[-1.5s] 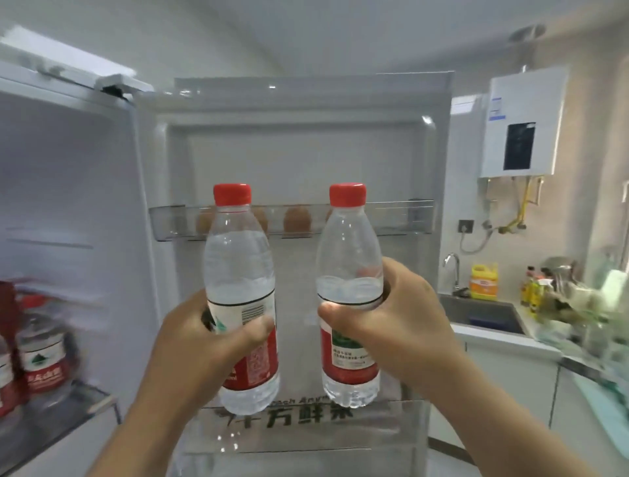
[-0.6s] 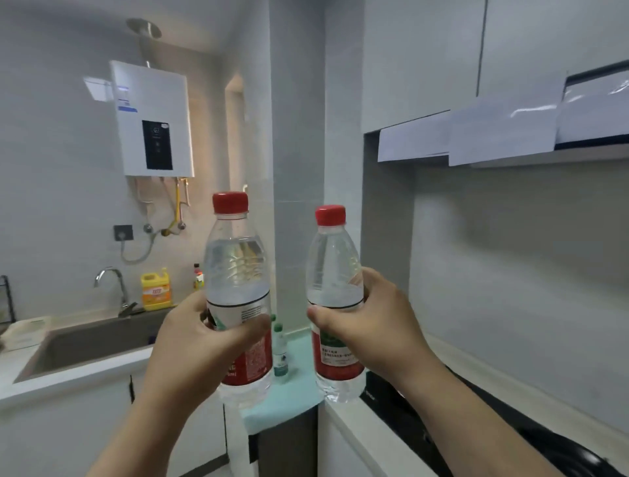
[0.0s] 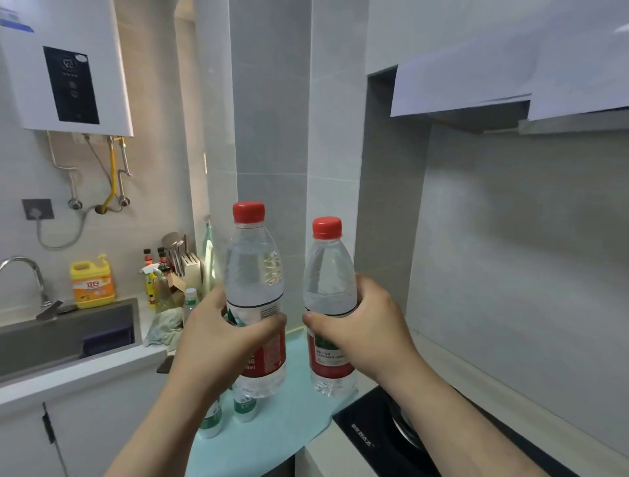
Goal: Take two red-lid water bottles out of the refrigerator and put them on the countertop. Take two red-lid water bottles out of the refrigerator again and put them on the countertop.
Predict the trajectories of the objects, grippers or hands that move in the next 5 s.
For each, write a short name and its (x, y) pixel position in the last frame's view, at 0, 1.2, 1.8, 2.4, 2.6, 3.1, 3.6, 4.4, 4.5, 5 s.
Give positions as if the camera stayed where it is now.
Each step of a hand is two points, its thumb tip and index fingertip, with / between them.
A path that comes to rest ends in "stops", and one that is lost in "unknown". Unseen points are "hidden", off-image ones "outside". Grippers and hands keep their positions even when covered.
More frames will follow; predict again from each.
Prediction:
red-lid water bottle: (255, 300) (278, 323) (270, 332) (273, 328) (273, 328) (273, 328) hidden hidden hidden hidden
red-lid water bottle: (330, 307) (301, 314) (294, 323) (293, 309) (293, 309) hidden hidden hidden hidden hidden
left hand: (283, 316)/(262, 289) (289, 333)/(279, 331) (282, 341)/(267, 336) (272, 263)/(246, 248) (255, 248)/(227, 225) (181, 227)/(135, 195) unknown
right hand: (306, 315)/(326, 288) (296, 325)/(300, 315) (288, 334)/(293, 325) (279, 262)/(287, 251) (266, 237)/(273, 223) (208, 216)/(209, 194) outside unknown

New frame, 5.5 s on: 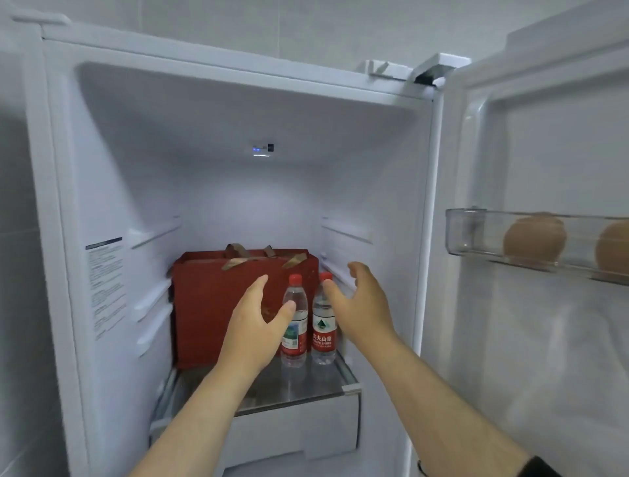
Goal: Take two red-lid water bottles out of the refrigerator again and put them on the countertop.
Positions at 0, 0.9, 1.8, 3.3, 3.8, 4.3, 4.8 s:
red-lid water bottle: (295, 321) (284, 313) (274, 299) hidden hidden hidden hidden
red-lid water bottle: (323, 320) (322, 314) (319, 274) hidden hidden hidden hidden
left hand: (290, 301)/(265, 271) (298, 316)/(284, 314) (286, 302)/(274, 298) unknown
right hand: (326, 278)/(345, 259) (309, 301)/(327, 289) (303, 286)/(326, 278) unknown

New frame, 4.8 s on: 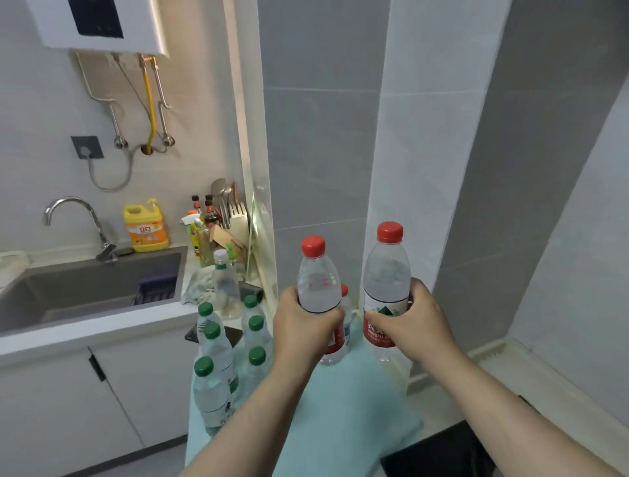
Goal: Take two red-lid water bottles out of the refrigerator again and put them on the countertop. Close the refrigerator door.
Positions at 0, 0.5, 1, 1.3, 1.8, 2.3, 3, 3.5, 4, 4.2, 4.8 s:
red-lid water bottle: (320, 300) (319, 334) (316, 342) (317, 345) (317, 345) hidden hidden hidden hidden hidden hidden
red-lid water bottle: (385, 292) (361, 333) (355, 341) (357, 347) (357, 347) hidden hidden hidden hidden hidden hidden
left hand: (341, 309)/(317, 292) (335, 341)/(320, 336) (329, 354)/(314, 343) (325, 327)/(310, 312) (224, 235)/(209, 186) unknown
right hand: (366, 315)/(386, 286) (349, 348)/(363, 329) (347, 358)/(354, 342) (352, 331)/(362, 316) (317, 227)/(333, 192) unknown

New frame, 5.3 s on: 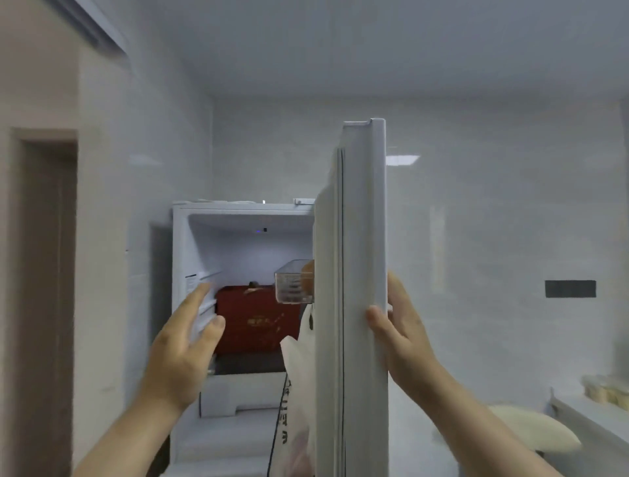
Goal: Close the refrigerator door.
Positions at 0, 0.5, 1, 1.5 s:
white refrigerator door: (344, 315) (266, 310) (243, 307) (252, 300)
left hand: (223, 317)/(211, 276) (208, 327)/(193, 278) (184, 327)/(151, 275) (175, 310)/(167, 278)
right hand: (364, 306)/(364, 268) (264, 306)/(272, 271) (241, 312)/(243, 279) (238, 302)/(242, 276)

